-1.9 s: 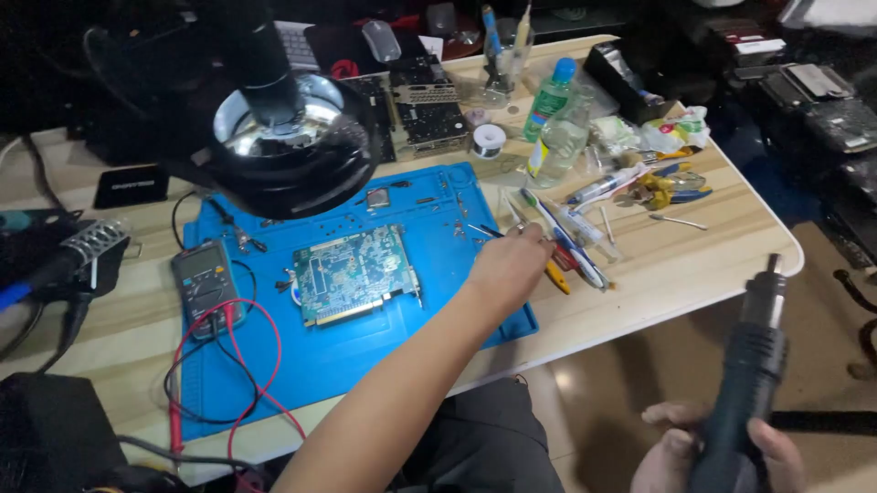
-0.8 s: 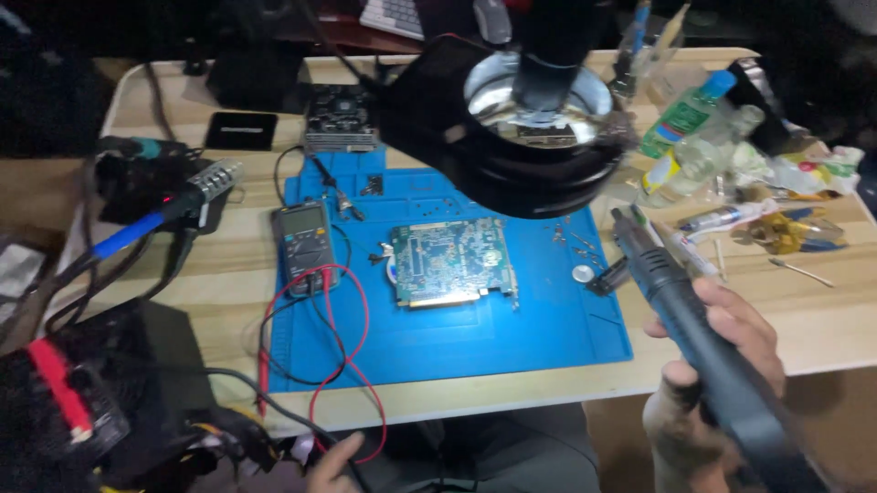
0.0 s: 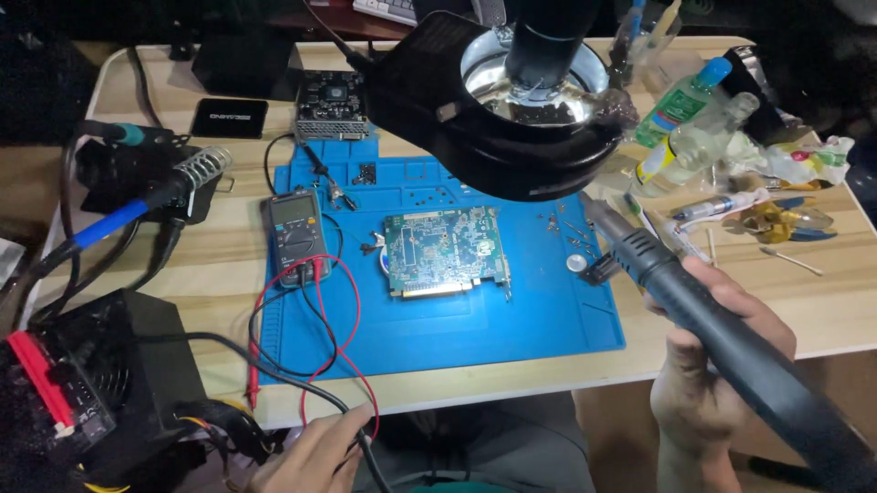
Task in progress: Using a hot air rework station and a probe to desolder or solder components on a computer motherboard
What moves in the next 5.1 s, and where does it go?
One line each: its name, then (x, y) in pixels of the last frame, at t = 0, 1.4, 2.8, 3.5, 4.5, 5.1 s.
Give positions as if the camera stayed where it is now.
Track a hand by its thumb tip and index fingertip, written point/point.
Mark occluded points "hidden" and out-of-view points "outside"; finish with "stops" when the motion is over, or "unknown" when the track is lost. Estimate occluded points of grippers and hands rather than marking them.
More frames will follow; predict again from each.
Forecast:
black hot air gun: (719, 333) (649, 309) (627, 292) (642, 276) (616, 296) (601, 300)
dark metal tweezers: hidden (363, 368) (427, 244) hidden (422, 231) (427, 244)
left hand: (357, 451)/(367, 409) (401, 351)/(400, 317) (433, 247)/(433, 239) (350, 331)/(357, 311) (429, 241)/(432, 232) (435, 259)/(437, 246)
right hand: (681, 338)/(722, 296) (599, 329)/(625, 272) (567, 308)/(613, 261) (581, 286)/(633, 247) (563, 313)/(611, 267) (554, 319)/(598, 272)

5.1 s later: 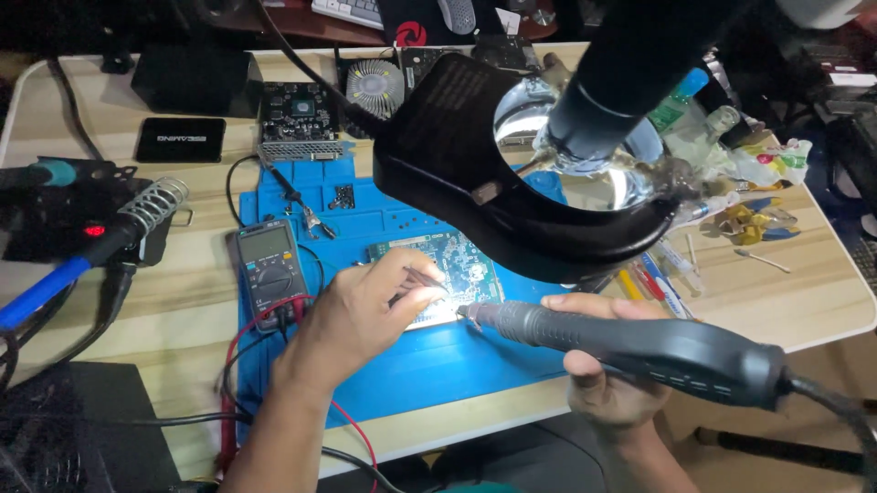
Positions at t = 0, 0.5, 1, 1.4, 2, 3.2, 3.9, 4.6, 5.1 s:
black hot air gun: (623, 342) (629, 331) (613, 322) (614, 316) (610, 316) (614, 314) (615, 315) (611, 303) (612, 303)
dark metal tweezers: (422, 279) (421, 279) (423, 283) (425, 281) (402, 278) (422, 291) (420, 290) stops
right hand: (576, 368)/(614, 309) (576, 351)/(617, 296) (558, 344)/(602, 287) (556, 337)/(592, 281) (553, 333)/(595, 283) (555, 330)/(600, 283) (555, 329)/(598, 279) (553, 322)/(556, 287) (550, 319)/(557, 287)

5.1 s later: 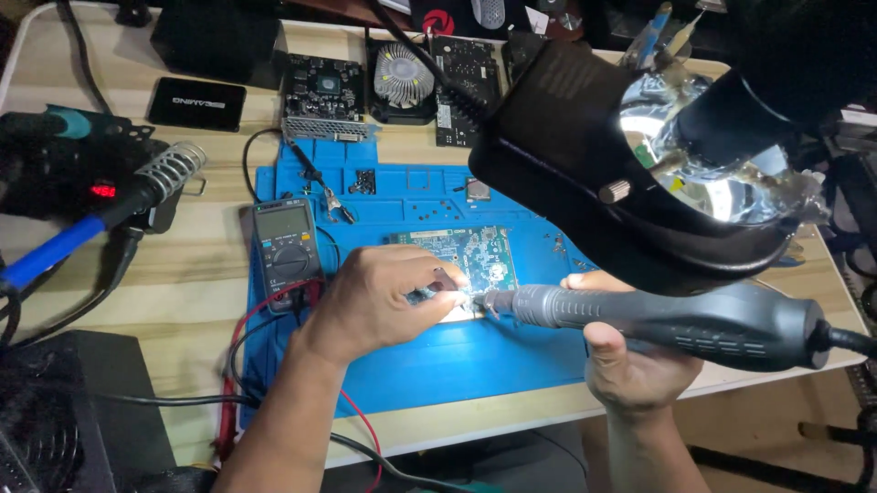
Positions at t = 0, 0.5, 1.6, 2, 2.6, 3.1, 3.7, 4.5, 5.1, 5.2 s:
left hand: (448, 291)/(457, 287) (447, 288)/(456, 283) (447, 285)/(454, 277) (447, 285)/(452, 277) (449, 287)/(457, 281) (453, 291)/(458, 286) (457, 290)/(461, 291) (461, 293)/(459, 294) stops
right hand: (591, 328)/(592, 296) (589, 332)/(616, 286) (582, 330)/(614, 286) (583, 334)/(622, 283) (584, 337)/(622, 288) (586, 334)/(621, 288) (588, 335)/(630, 285) (589, 332)/(620, 285) (589, 331)/(610, 293) (589, 330)/(611, 292)

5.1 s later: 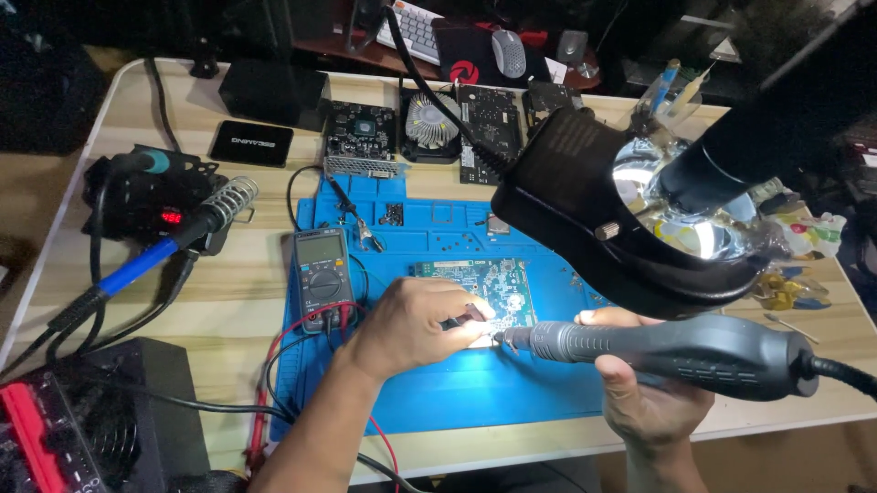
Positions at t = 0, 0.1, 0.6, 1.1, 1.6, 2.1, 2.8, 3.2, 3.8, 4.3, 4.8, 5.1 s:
black hot air gun: (658, 349) (657, 349) (656, 349) (655, 349) (657, 352) (657, 352) (658, 353) (660, 353) (669, 355) stops
dark metal tweezers: (474, 314) (474, 314) (473, 314) (475, 315) (475, 315) (475, 315) (475, 317) (477, 317) (474, 314) (470, 296) (483, 299) (490, 301)
left hand: (483, 322)/(479, 325) (484, 322)/(478, 325) (482, 320)/(465, 329) (482, 321)/(457, 330) (482, 320)/(469, 328) (482, 322)/(465, 329) (484, 321)/(451, 331) (484, 319)/(442, 332) (479, 317)/(458, 330) (470, 312)/(485, 300) (475, 309)/(484, 308) (480, 315)/(487, 313)
right hand: (599, 358)/(620, 323) (599, 357)/(621, 323) (598, 358)/(615, 327) (598, 359)/(633, 319) (600, 362)/(636, 317) (602, 363)/(643, 319) (603, 363)/(641, 321) (605, 363)/(644, 322) (612, 367)/(652, 328) (617, 371)/(655, 329) (610, 373)/(642, 328) (609, 373)/(644, 330)

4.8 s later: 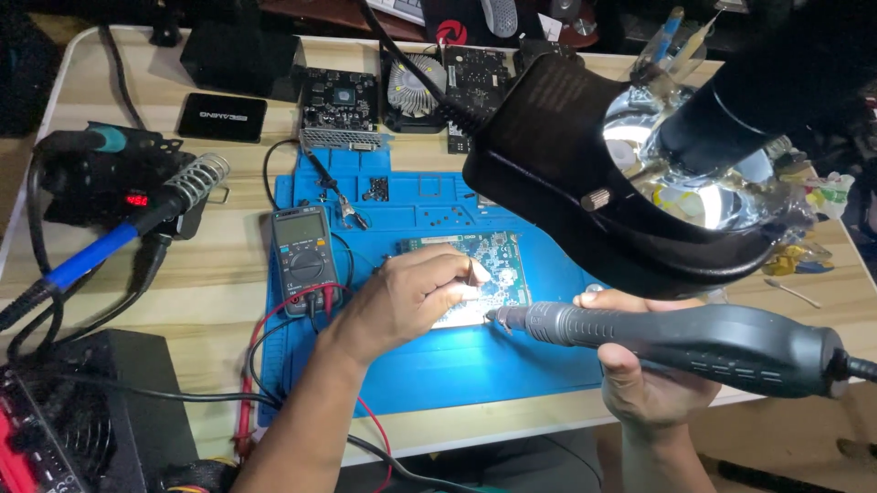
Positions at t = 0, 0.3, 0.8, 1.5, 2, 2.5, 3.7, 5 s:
black hot air gun: (667, 337) (666, 336) (668, 336) (658, 333) (663, 331) (666, 331) (663, 323) (649, 316)
left hand: (463, 288)/(472, 287) (469, 293)/(475, 292) (475, 294)/(471, 297) (468, 292)/(473, 290) (469, 295)/(464, 303) (473, 293)/(451, 305) (465, 286)/(466, 290) (454, 285)/(468, 285)
right hand: (605, 353)/(639, 304) (603, 353)/(641, 305) (602, 349)/(631, 309) (593, 345)/(605, 308) (603, 340)/(627, 306) (607, 343)/(635, 305) (603, 338)/(629, 301) (593, 326)/(601, 300)

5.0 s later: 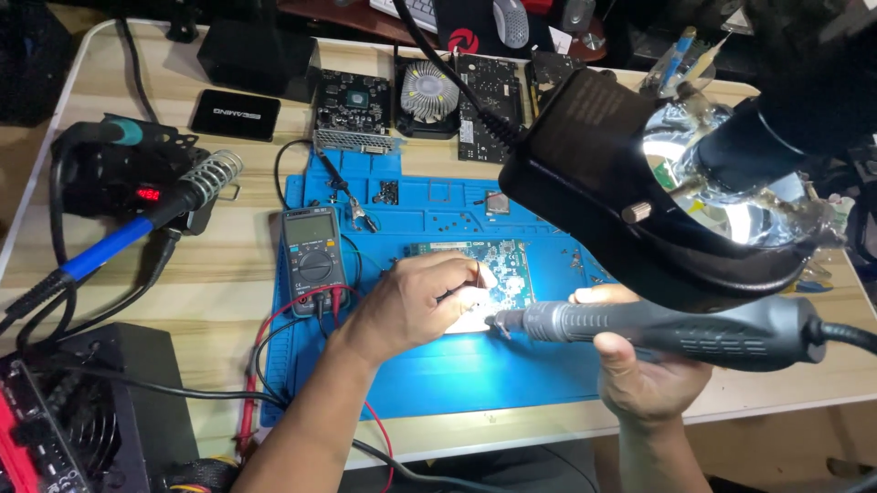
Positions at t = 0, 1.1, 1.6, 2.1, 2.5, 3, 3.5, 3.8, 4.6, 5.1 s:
right hand: (601, 336)/(609, 311) (603, 335)/(607, 309) (601, 335)/(604, 312) (603, 339)/(609, 314) (597, 340)/(622, 310) (599, 343)/(618, 312) (607, 343)/(615, 314) (600, 347)/(630, 308) (609, 348)/(611, 315) (608, 345)/(630, 307)

